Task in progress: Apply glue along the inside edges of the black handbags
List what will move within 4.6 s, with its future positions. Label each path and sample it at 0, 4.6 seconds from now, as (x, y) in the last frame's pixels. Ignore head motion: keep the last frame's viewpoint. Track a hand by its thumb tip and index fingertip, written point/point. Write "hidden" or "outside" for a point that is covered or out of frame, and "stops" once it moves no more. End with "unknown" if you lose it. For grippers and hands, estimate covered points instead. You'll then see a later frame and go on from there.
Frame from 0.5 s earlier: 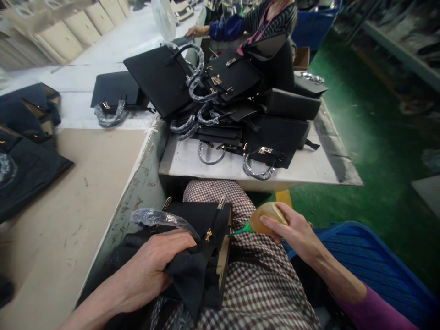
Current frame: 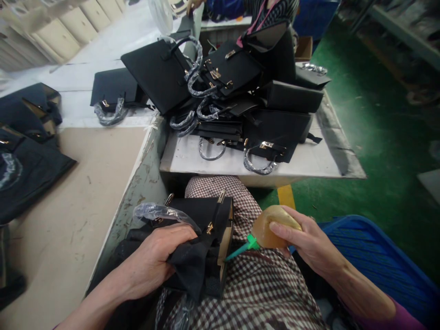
black handbag with wrapped handles: (189, 243) outside
black handbag with wrapped handles: (115, 88) (85, 61)
left hand: (183, 250)/(195, 260) (37, 43)/(45, 53)

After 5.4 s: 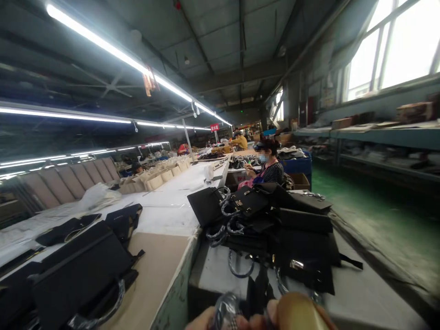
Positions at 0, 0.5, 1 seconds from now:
black handbag with wrapped handles: (196, 252) outside outside

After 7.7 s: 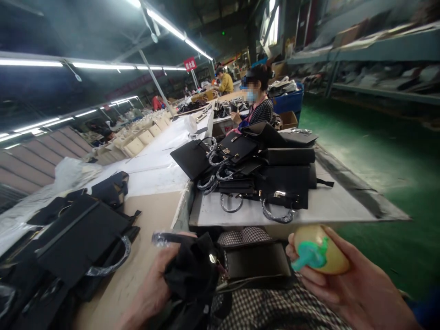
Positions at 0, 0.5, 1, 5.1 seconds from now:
glue squeeze bottle with green nozzle: (319, 251) (307, 248) (277, 230) (299, 245)
black handbag with wrapped handles: (223, 266) (230, 271) (236, 276) (223, 293)
right hand: (319, 235)/(299, 236) (311, 227)/(274, 233) (272, 212)/(249, 223) (296, 248)/(300, 225)

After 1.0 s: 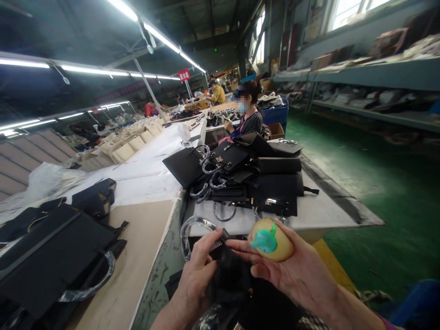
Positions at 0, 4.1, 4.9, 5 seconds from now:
glue squeeze bottle with green nozzle: (271, 240) (292, 254) (283, 250) (285, 253)
black handbag with wrapped handles: (230, 291) (217, 310) (220, 306) (221, 307)
left hand: (220, 264)/(225, 249) (210, 258)/(210, 253) (218, 253)/(219, 249) (218, 252)/(219, 248)
right hand: (265, 222)/(243, 234) (289, 258)/(292, 234) (278, 259)/(276, 232) (280, 261)/(278, 234)

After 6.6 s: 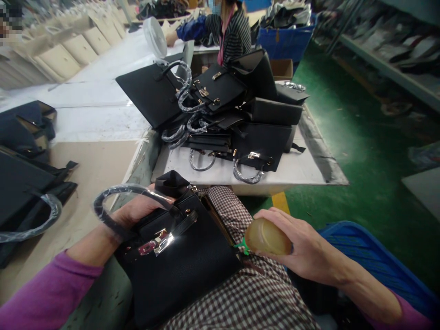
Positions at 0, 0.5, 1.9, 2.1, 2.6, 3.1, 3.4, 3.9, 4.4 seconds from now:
glue squeeze bottle with green nozzle: (267, 238) (277, 211) (244, 204) (244, 207) (252, 209) (245, 218) (251, 222) (252, 217) (251, 229)
black handbag with wrapped handles: (177, 257) (150, 230) (163, 237) (164, 240) (166, 246) (169, 253) (171, 250) (174, 248) (175, 248)
left hand: (179, 203)/(186, 194) (159, 212)/(166, 199) (165, 241)/(174, 235) (169, 250)/(173, 247) (167, 255)/(171, 255) (169, 275)/(175, 279) (167, 280)/(175, 271) (169, 270)/(177, 266) (174, 273)/(177, 266)
right hand: (259, 246)/(254, 221) (274, 208)/(276, 195) (238, 205)/(243, 192) (238, 210)/(243, 196) (247, 205)/(252, 198) (239, 214)/(243, 210) (246, 215)/(248, 216) (248, 212)/(251, 212) (247, 221)/(245, 221)

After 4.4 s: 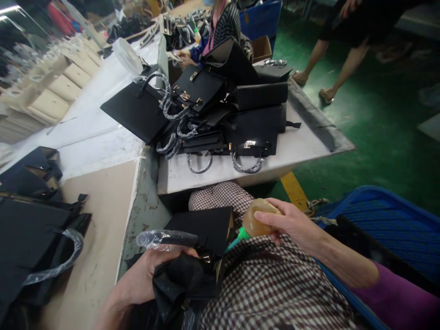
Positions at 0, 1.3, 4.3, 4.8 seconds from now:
glue squeeze bottle with green nozzle: (260, 219) (271, 239) (231, 214) (267, 217)
black handbag with wrapped handles: (189, 254) (188, 257) hidden (201, 254)
right hand: (253, 212)/(253, 212) (261, 238)/(261, 216) (235, 206)/(231, 222) (260, 197)/(246, 204)

